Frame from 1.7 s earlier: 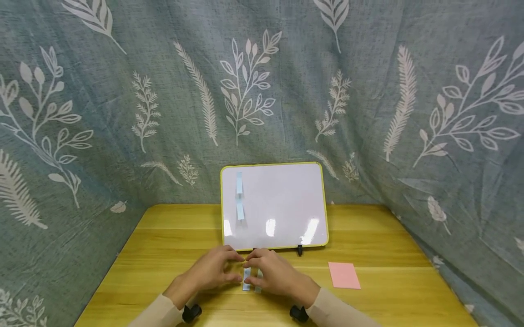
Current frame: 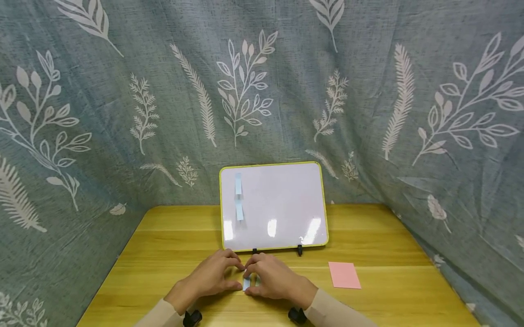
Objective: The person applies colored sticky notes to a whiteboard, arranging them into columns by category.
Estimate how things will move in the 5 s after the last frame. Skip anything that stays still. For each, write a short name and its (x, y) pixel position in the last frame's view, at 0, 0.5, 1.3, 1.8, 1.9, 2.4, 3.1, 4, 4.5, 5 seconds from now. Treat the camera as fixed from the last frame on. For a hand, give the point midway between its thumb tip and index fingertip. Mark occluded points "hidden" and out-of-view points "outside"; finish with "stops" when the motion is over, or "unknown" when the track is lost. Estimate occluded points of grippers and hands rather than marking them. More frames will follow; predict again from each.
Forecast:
light blue sticky note strip: hidden (247, 279) (247, 275) (246, 273) (246, 273) (246, 269) (249, 259) (257, 240) (257, 226) (249, 228)
right hand: (251, 282) (255, 276) (254, 269) (254, 264) (254, 263) (253, 258) (257, 248) (266, 231) (265, 225) (258, 229)

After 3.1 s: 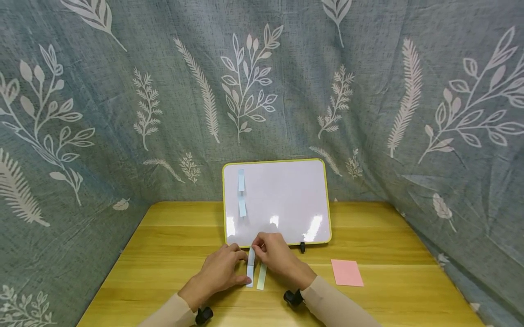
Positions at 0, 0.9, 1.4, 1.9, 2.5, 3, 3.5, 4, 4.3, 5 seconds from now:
light blue sticky note strip: (251, 256) (260, 237) (260, 223) (252, 225) (247, 225) (243, 227) stops
left hand: (256, 268) (257, 267) (258, 269) (257, 268) (247, 243) (236, 215) (237, 210) (239, 207) stops
right hand: (260, 245) (269, 228) (268, 222) (261, 226) (256, 230) (250, 230) stops

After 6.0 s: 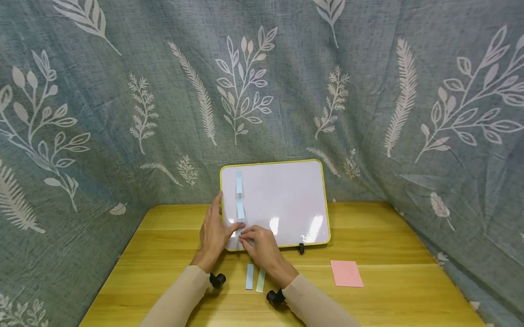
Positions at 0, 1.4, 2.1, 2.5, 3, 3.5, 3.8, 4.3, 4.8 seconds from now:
left hand: (240, 206) (237, 204) (234, 215) (244, 241) (257, 266) (260, 270) (261, 271) (268, 275) (269, 275)
right hand: (247, 236) (247, 239) (262, 244) (266, 255) (267, 264) (264, 275) (266, 274) (270, 276) (270, 278)

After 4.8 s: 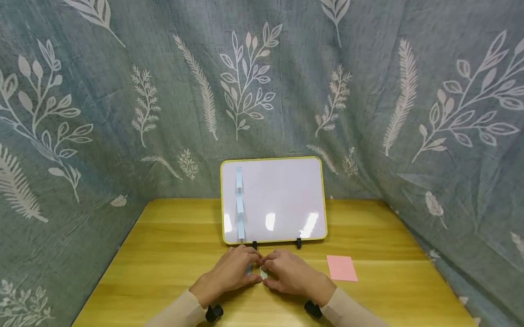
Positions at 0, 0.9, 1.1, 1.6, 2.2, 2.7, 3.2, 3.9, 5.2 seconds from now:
light green sticky note strip: hidden (262, 273) (262, 271) (263, 269) (264, 266) (265, 261) (266, 257) (269, 251) (270, 204)
right hand: (269, 271) (269, 268) (268, 265) (267, 263) (269, 258) (271, 251) (272, 246) (275, 238) (281, 201)

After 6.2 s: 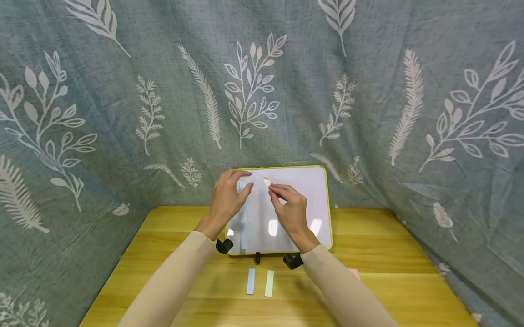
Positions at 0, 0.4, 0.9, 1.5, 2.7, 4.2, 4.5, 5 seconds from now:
left hand: (258, 179) (259, 172) (259, 174) (263, 172) (267, 171) (261, 185) (265, 203) (267, 231)
right hand: (275, 188) (271, 186) (267, 185) (266, 187) (265, 189) (270, 198) (271, 207) (276, 225)

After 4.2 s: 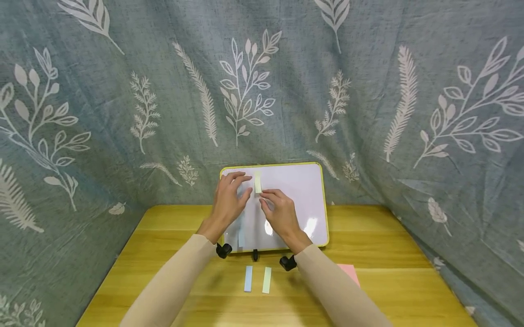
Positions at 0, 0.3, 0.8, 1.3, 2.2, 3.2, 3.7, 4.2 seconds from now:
left hand: (258, 183) (262, 200) (264, 228) (266, 254) (267, 277) stops
right hand: (266, 195) (268, 204) (273, 222) (274, 244) (272, 271) (269, 279) (269, 278) (271, 272)

